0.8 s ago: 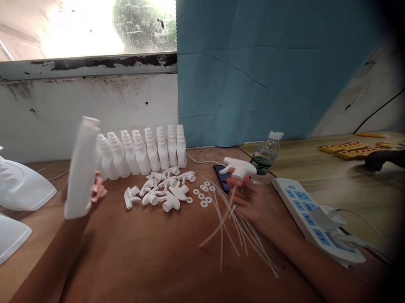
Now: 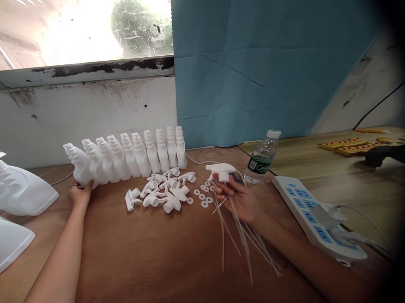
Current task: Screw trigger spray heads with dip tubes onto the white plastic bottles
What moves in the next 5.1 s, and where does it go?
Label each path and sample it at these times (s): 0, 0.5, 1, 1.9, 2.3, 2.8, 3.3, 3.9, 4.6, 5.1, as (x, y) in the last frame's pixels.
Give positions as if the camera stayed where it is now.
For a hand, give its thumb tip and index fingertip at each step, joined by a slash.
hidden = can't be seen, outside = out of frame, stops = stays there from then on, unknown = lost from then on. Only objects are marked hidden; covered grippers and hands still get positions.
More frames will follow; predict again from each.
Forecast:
white trigger spray head: (221, 171) (213, 179) (219, 171) (190, 214) (180, 206) (180, 207) (180, 210) (181, 214) (184, 212) (192, 232)
thin translucent dip tube: (241, 231) (230, 235) (239, 227) hidden hidden hidden hidden hidden hidden hidden
small screwdriver: (221, 203) (230, 210) (233, 194) (225, 200) (221, 204) (218, 224) (221, 223) (222, 239) (228, 202) (223, 201)
left hand: (95, 184)/(84, 186) (101, 176)/(96, 175) (196, 229)/(200, 225) (199, 217)/(197, 213) (184, 200)/(185, 204) (186, 204)/(183, 206) unknown
right hand: (224, 176)/(218, 173) (219, 183)/(224, 188) (222, 176)/(224, 182) (206, 228)/(193, 213) (219, 196)/(209, 205) (210, 217)/(200, 221) (211, 214)/(207, 229) (202, 237)/(189, 227) (215, 197)/(205, 192) (220, 185)/(219, 204)

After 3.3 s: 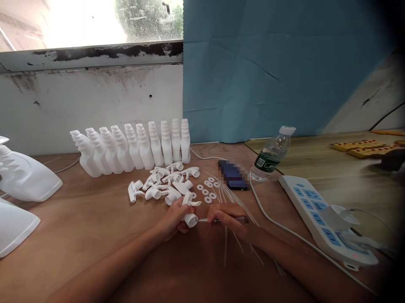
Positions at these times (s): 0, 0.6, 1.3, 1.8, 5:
white plastic bottle: (32, 178) (32, 178) (32, 178) (32, 178) (191, 207)
white trigger spray head: (184, 205) (185, 209) (188, 207) (197, 227) (186, 234)
small screwdriver: (227, 220) (227, 236) (235, 199) (229, 198) hidden
right hand: (216, 210)/(211, 225) (206, 232)/(193, 222) (222, 193)/(211, 188) (227, 182)/(224, 201) unknown

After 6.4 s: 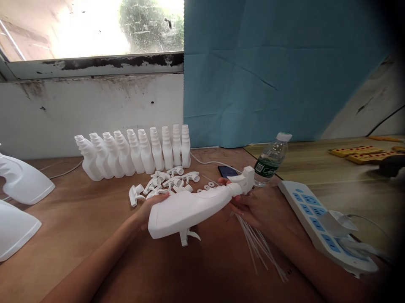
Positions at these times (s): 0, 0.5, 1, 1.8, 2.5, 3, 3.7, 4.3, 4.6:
white plastic bottle: (185, 212) (119, 160) (114, 167) (122, 170) stops
white trigger spray head: (186, 237) (186, 237) (186, 237) (186, 237) (182, 214) (174, 211) stops
white trigger spray head: (243, 181) (245, 170) (234, 171) (228, 173) (235, 169) (222, 184) (201, 219) (206, 225) (205, 216)
thin translucent dip tube: hidden (219, 184) (255, 223) (240, 236) stops
small screwdriver: hidden (237, 207) (234, 207) (241, 207) (242, 200) hidden hidden hidden (244, 207)
right hand: (231, 197)/(227, 182) (245, 175)/(242, 175) (243, 176)/(234, 177) (237, 175)/(230, 181) (237, 171)/(230, 175) (235, 185)/(228, 198) (215, 236)/(209, 235) (218, 228)/(215, 231) (241, 175)/(231, 191)

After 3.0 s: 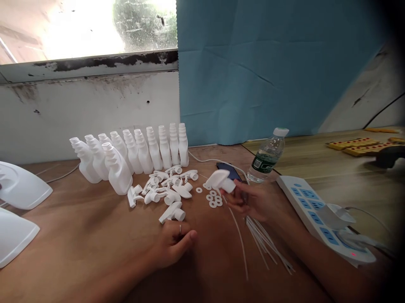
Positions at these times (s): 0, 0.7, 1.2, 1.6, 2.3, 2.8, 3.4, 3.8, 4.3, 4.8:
white trigger spray head: (220, 181) (199, 218) (204, 223) (204, 214) (194, 217) (196, 220) (198, 225) (197, 225) (193, 225) (193, 225)
small screwdriver: hidden hidden hidden (242, 203) (235, 202) (236, 221) (237, 233) (236, 222) (235, 233) (237, 245)
left hand: (194, 230)/(190, 248) (197, 221)/(204, 234) (202, 225)/(208, 230) (207, 226)/(208, 217) (193, 202)/(195, 214) (198, 206)/(194, 217) (205, 212)/(197, 222) (202, 212)/(196, 221) (193, 206)/(191, 214) (193, 205)/(195, 217)
right hand: (233, 182)/(226, 195) (213, 233)/(208, 233) (216, 226)/(214, 228) (238, 172)/(228, 188) (246, 172)/(227, 194) (230, 215)/(228, 224) (222, 232)/(234, 243) (222, 216)/(227, 234) (231, 229)/(218, 236) (210, 245)/(196, 237)

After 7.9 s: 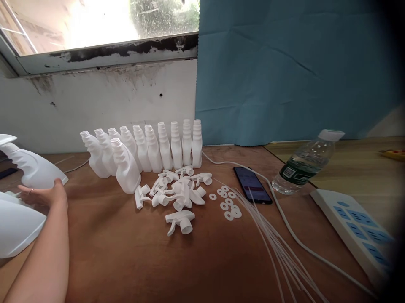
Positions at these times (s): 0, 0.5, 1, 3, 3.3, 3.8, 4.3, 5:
white plastic bottle: (39, 172) (54, 166) (174, 204) (69, 166) (81, 160) (102, 167) (110, 171) (104, 175)
white trigger spray head: (6, 143) (27, 134) (227, 119) (298, 159) (269, 164) (266, 164) (260, 166) (248, 173)
thin translucent dip tube: hidden hidden hidden (312, 213) (284, 239) (240, 227) (238, 225) (270, 241)
small screwdriver: hidden hidden (274, 172) hidden (254, 193) (260, 192) (261, 192) (261, 174)
left hand: (68, 178)/(20, 190) (56, 176)/(45, 183) (153, 197)/(154, 191) (81, 182)/(101, 172) (83, 175)/(87, 172) (107, 182)/(96, 180) (101, 177)/(93, 177) (151, 203)/(141, 202)

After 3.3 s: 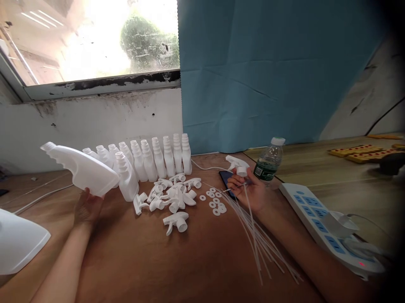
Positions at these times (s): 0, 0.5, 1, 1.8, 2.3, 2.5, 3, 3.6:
white plastic bottle: (89, 173) (105, 178) (112, 181) stops
white trigger spray head: (238, 165) (237, 166) (233, 167) (226, 174) (205, 200) (193, 214) (185, 214) (187, 215)
thin translucent dip tube: (251, 219) (223, 217) (221, 215) (244, 223) (240, 238) (237, 247) (237, 247) hidden
small screwdriver: (231, 189) (236, 188) (236, 187) (235, 174) (231, 185) (229, 190) (223, 207) (221, 231)
left hand: (90, 185)/(91, 184) (109, 191)/(98, 191) (104, 187)/(96, 189) (150, 205)/(142, 203) (206, 218)/(210, 213) (197, 213)/(199, 206) (189, 205)/(190, 209) (192, 209)/(189, 211)
right hand: (246, 166)/(240, 169) (238, 171)/(237, 169) (238, 172)/(235, 171) (227, 175)/(229, 179) unknown

